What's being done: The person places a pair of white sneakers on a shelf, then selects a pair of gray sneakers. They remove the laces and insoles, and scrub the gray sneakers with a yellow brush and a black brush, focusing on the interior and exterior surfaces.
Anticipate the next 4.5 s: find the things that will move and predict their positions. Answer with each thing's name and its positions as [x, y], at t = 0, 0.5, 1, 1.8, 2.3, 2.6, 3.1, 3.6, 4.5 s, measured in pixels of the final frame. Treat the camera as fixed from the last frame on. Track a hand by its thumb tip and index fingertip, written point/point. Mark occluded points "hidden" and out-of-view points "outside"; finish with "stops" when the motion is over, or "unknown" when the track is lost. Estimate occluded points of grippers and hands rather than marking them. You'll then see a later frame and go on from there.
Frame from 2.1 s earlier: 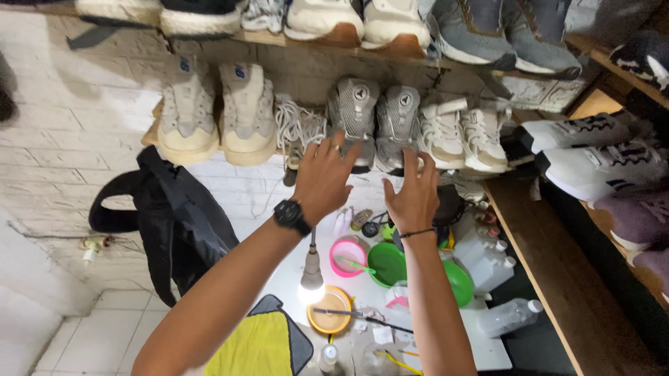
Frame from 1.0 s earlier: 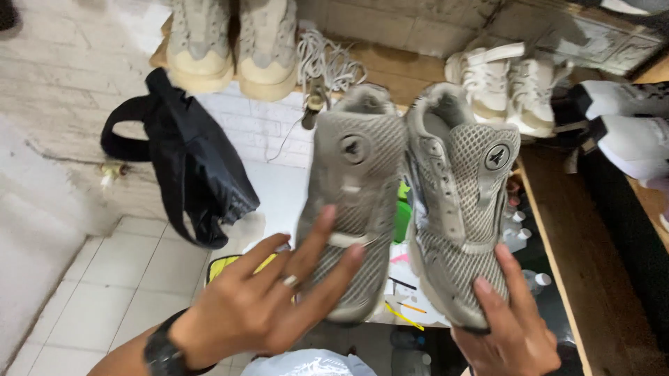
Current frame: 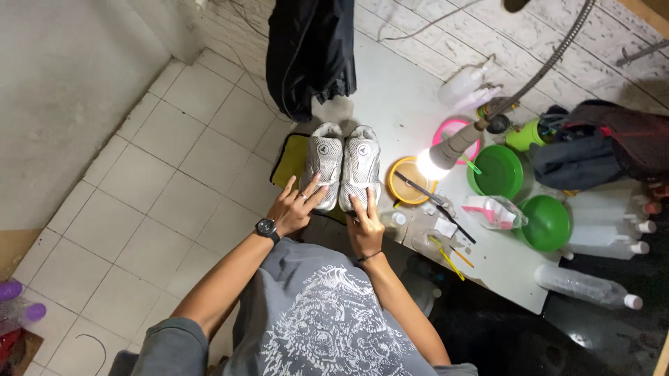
gray mesh sneaker: [361, 169] [364, 180] [378, 206] stops
bundle of white shoelaces: outside outside outside outside outside [399, 177] [359, 187] [338, 189] [357, 281]
left hand: [305, 206]/[326, 188] [329, 219]/[330, 202] [458, 135]/[467, 122] [592, 50]/[610, 17] [591, 204]/[607, 177] [392, 169]/[404, 150] [357, 169]/[356, 182] [339, 188]/[340, 178] [348, 270]/[350, 272]
right hand: [351, 210]/[350, 198] [350, 233]/[350, 216] [479, 151]/[483, 149] outside outside/[649, 200] [435, 188]/[426, 182] [366, 189]/[356, 181] [342, 195]/[345, 183] [359, 278]/[365, 266]

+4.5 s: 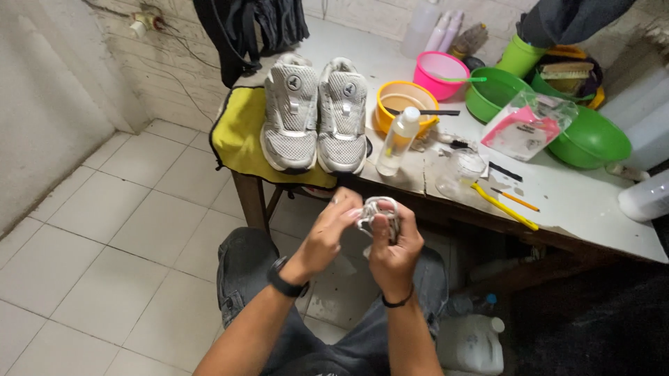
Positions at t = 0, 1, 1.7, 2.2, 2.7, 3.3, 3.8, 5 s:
gray mesh sneaker: [342, 117] [342, 117] [343, 116] [315, 109] [282, 237] [316, 263] [312, 269] [261, 249]
bundle of white shoelaces: [377, 216] [422, 157] [419, 170] stops
left hand: [356, 210]/[361, 225] [332, 169]/[350, 153] [327, 164]/[334, 149] [286, 160]/[271, 139] [194, 209]/[215, 185] [285, 221]/[321, 231] [281, 231]/[314, 239] [223, 227]/[253, 214]
right hand: [381, 216]/[384, 202] [404, 169]/[437, 145] [415, 180]/[413, 173] [400, 197]/[407, 183] [324, 272]/[344, 219] [330, 247]/[336, 246] [346, 247]/[343, 238] [336, 258]/[332, 258]

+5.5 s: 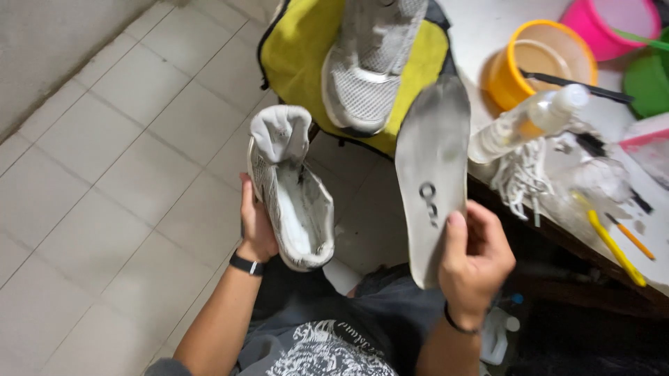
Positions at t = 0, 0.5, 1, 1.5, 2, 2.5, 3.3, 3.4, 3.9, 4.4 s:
gray mesh sneaker: [291, 188] [306, 203] [356, 232] [335, 228] [332, 219] [326, 224] [339, 229] [331, 223] [336, 228] [329, 217]
gray insole: [433, 178] [428, 103] stops
yellow brush: [614, 245] [614, 245] [618, 230] [355, 221] [350, 236] [345, 252] [361, 219] [348, 244] [360, 223] [343, 250]
left hand: [242, 174]/[291, 162] [265, 179]/[300, 171] [322, 202]/[350, 194] [306, 197]/[332, 193] [300, 199]/[324, 189] [291, 205]/[317, 190] [310, 199]/[338, 194] [294, 201]/[320, 189] [300, 215]/[328, 198] [294, 209]/[326, 192]
right hand: [456, 213]/[460, 203] [472, 174]/[483, 159] [625, 257]/[628, 258] [364, 247]/[363, 240] [354, 233]/[358, 220] [355, 263]/[355, 254] [366, 243]/[365, 236] [356, 263]/[356, 261] [361, 249]/[358, 235] [358, 261]/[356, 261]

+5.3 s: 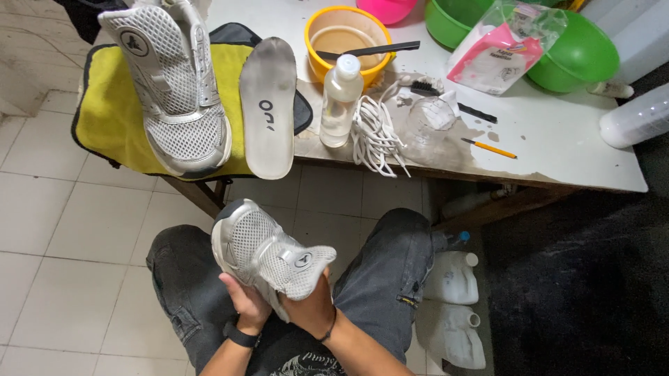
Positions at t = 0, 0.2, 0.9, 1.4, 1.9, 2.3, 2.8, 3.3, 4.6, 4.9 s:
gray mesh sneaker: [267, 256] [248, 250] [234, 247] [245, 249] [199, 242] [253, 240] [266, 202] [324, 221] [206, 250] [237, 239]
yellow brush: [293, 280] [299, 281] [268, 287] [268, 279] [267, 272] [287, 281] [366, 210] [397, 214] [333, 258] [409, 205]
left hand: [220, 277]/[238, 242] [198, 274]/[218, 236] [182, 267]/[203, 230] [179, 263]/[193, 221] [149, 276]/[152, 242] [209, 269]/[214, 247] [283, 226]/[245, 211] [306, 243]/[288, 207] [166, 278]/[200, 236] [210, 270]/[232, 229]
right hand: [291, 272]/[287, 275] [293, 278]/[297, 290] [276, 290]/[291, 303] [286, 278]/[279, 273] [287, 287]/[272, 273] [297, 284]/[295, 286] [362, 225]/[360, 231] [378, 212]/[367, 214] [346, 266]/[343, 261] [425, 215]/[425, 210]

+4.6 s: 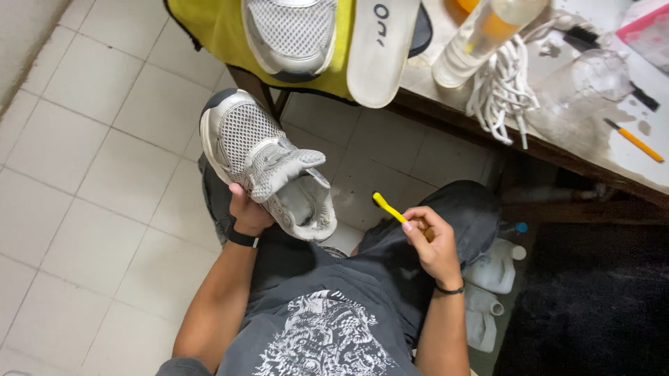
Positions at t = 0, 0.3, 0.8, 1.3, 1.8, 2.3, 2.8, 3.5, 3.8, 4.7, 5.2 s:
gray mesh sneaker: [267, 165] [305, 163] [312, 164] [313, 165] [322, 167] [284, 174] [314, 176] [319, 185] [302, 180] [320, 195] [316, 184]
yellow brush: [393, 211] [518, 180] [607, 137] stops
black brush: [621, 77] [621, 77] [621, 77] [631, 97] [661, 48] [450, 220] [405, 202] [363, 185] [371, 188] [346, 181] [335, 179]
left hand: [226, 181]/[263, 149] [273, 186]/[302, 150] [284, 195]/[313, 155] [284, 195]/[312, 154] [294, 193]/[320, 153] [260, 205]/[283, 144] [297, 187]/[301, 174] [304, 149]/[306, 159] [276, 150]/[298, 146] [290, 173]/[318, 163] [281, 175]/[309, 159]
right hand: [406, 223]/[403, 217] [534, 197]/[537, 192] [639, 141]/[633, 127] [665, 78]/[668, 78] outside [483, 229]/[481, 220] [357, 198]/[355, 203] [383, 190]/[388, 192] [394, 206]/[389, 196] [356, 207]/[350, 195] [354, 213]/[346, 201]

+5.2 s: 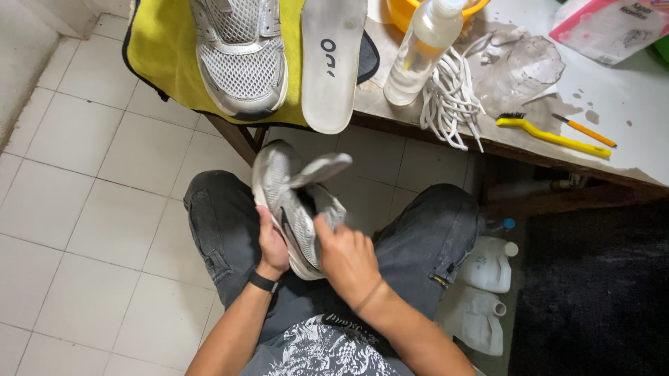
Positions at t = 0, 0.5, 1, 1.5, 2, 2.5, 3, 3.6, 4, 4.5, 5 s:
gray mesh sneaker: [296, 211] [283, 210] [283, 212] [291, 222] [312, 224] [313, 236] [305, 208] [312, 221] [308, 209] [282, 199] [219, 206]
black brush: [310, 205] [304, 202] hidden hidden hidden hidden hidden hidden hidden hidden [338, 237]
left hand: [260, 207]/[286, 187] [250, 215]/[274, 187] [255, 230]/[271, 201] [251, 244]/[279, 211] [249, 252]/[290, 208] [241, 236]/[275, 194] [284, 228]/[273, 215] [270, 229]/[304, 195] [281, 225]/[277, 196] [237, 221]/[257, 181] [174, 247]/[210, 184]
right hand: [333, 235]/[324, 224] [314, 225]/[319, 227] [322, 231]/[327, 246] [326, 243]/[333, 248] [337, 260]/[337, 254] [336, 273]/[328, 264] [314, 255]/[310, 254] [323, 248]/[323, 261] [336, 261]/[341, 273] [329, 249]/[338, 256] [356, 247]/[357, 248]

